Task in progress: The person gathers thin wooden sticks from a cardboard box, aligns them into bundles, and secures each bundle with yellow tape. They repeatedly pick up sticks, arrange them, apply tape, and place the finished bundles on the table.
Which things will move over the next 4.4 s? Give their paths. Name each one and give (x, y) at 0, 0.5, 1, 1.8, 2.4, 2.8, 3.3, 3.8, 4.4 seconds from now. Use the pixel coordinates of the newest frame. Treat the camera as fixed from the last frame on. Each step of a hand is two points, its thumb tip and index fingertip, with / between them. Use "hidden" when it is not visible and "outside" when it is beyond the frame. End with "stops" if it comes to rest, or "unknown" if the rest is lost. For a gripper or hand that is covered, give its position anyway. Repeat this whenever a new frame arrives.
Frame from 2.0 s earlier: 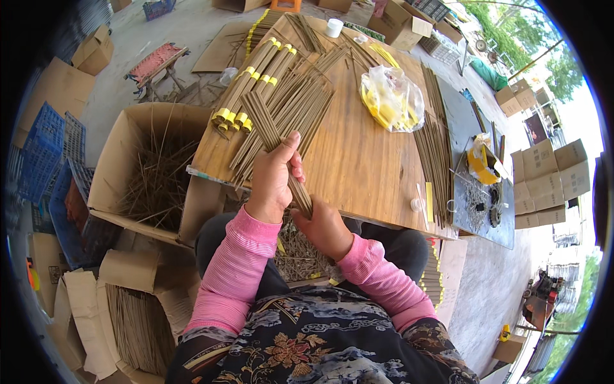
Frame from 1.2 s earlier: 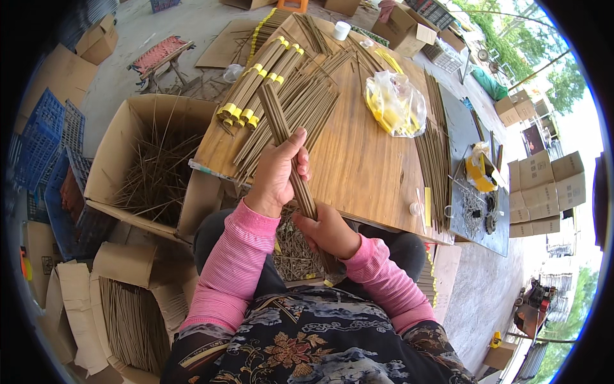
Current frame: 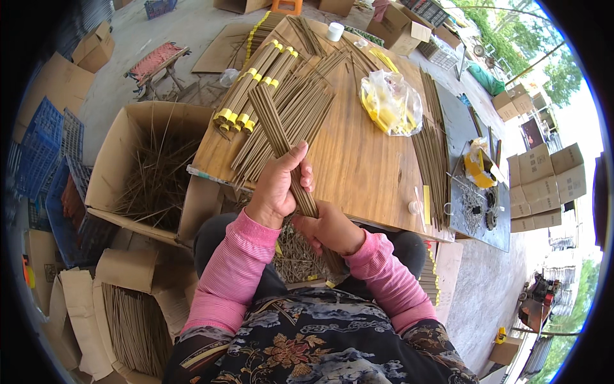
bundle of thin wooden sticks: (294, 179) (278, 166) (253, 159) (276, 168) (277, 163) (268, 157) (272, 158) (255, 156) (253, 153)
left hand: (296, 138)/(297, 157) (273, 131)/(280, 152) (223, 117)/(236, 133) (264, 127)/(268, 151) (280, 134)/(288, 153) (273, 132)/(282, 150) unknown
right hand: (294, 221)/(300, 228) (308, 207)/(310, 199) (336, 221)/(341, 220) (292, 198)/(289, 207) (290, 204)/(305, 197) (300, 202)/(313, 192) (301, 203)/(311, 196) (332, 222)/(336, 216) (334, 161)/(338, 168)

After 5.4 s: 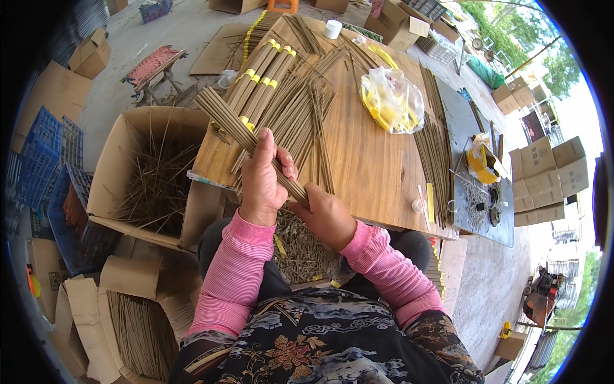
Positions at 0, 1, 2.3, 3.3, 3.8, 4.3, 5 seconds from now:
bundle of thin wooden sticks: (269, 161) (221, 158) (263, 160) (384, 146) (398, 156) (396, 166) (361, 153)
left hand: (260, 130)/(274, 156) (187, 124)/(205, 143) (262, 126)/(263, 150) (439, 163)/(416, 160) (438, 113)/(421, 138) (449, 180)/(434, 181) (403, 172)/(395, 165)
right hand: (293, 208)/(308, 201) (364, 230)/(370, 227) (298, 189)/(291, 175) (348, 175)/(347, 163) (362, 213)/(361, 221) (361, 220)/(362, 212) (333, 183)/(337, 179)

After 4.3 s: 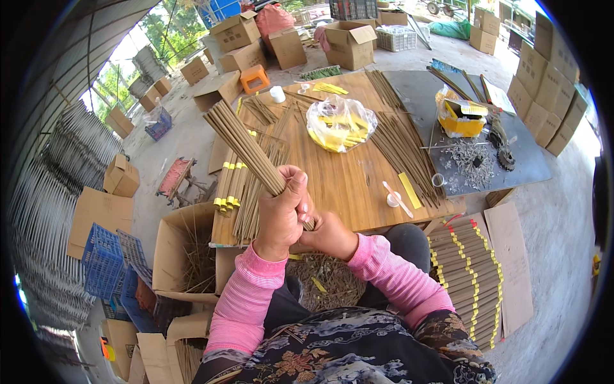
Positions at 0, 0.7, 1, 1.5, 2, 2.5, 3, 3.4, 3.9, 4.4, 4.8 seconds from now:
bundle of thin wooden sticks: (278, 187) (298, 186) (274, 190) (312, 217) (345, 213) (349, 207) (353, 211) (348, 220) (343, 233) (341, 219) (324, 214)
left hand: (301, 175)/(302, 181) (319, 184)/(317, 182) (297, 184)/(297, 183) (336, 243)/(334, 241) (338, 241)/(328, 233) (344, 250)/(340, 238) (344, 249)/(341, 238) (336, 254)/(334, 241) (328, 253)/(336, 251) (327, 246)/(334, 250) (313, 228)/(324, 238)
right hand: (292, 234)/(297, 228) (299, 216)/(304, 212) (298, 251)/(305, 244) (313, 225)/(300, 192) (339, 176)/(347, 199) (335, 187)/(345, 205) (341, 192)/(350, 211) (344, 192)/(353, 214) (344, 193)/(352, 216) (348, 178)/(339, 194) (406, 188)/(417, 188)

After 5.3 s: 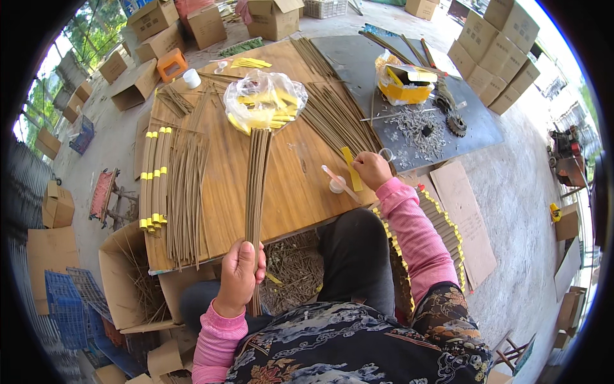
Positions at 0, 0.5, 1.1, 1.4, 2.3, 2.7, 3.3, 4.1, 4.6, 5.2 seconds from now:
bundle of thin wooden sticks: (254, 221) (214, 204) (193, 197) (195, 197) (194, 197) (194, 200) (193, 202) (183, 204) (175, 202) (157, 237)
bunch of yellow tape strips: hidden hidden hidden hidden (263, 84) (257, 83) (255, 174) (279, 179) (283, 177) (274, 179)
left hand: (244, 242)/(261, 250) (208, 224)/(227, 229) (190, 213)/(208, 216) (192, 213)/(209, 216) (191, 215)/(209, 219) (190, 216)/(209, 219) (190, 219)/(210, 222) (181, 228)/(201, 225) (173, 232)/(196, 230) (152, 268)/(174, 268)
right hand: (353, 164)/(358, 165) (333, 140)/(330, 138) (265, 117)/(263, 115) (271, 118)/(266, 112) (268, 88)/(263, 70) (254, 82)/(252, 69) (259, 191)/(254, 180) (288, 173)/(285, 160) (289, 166)/(287, 158) (281, 180)/(274, 171)

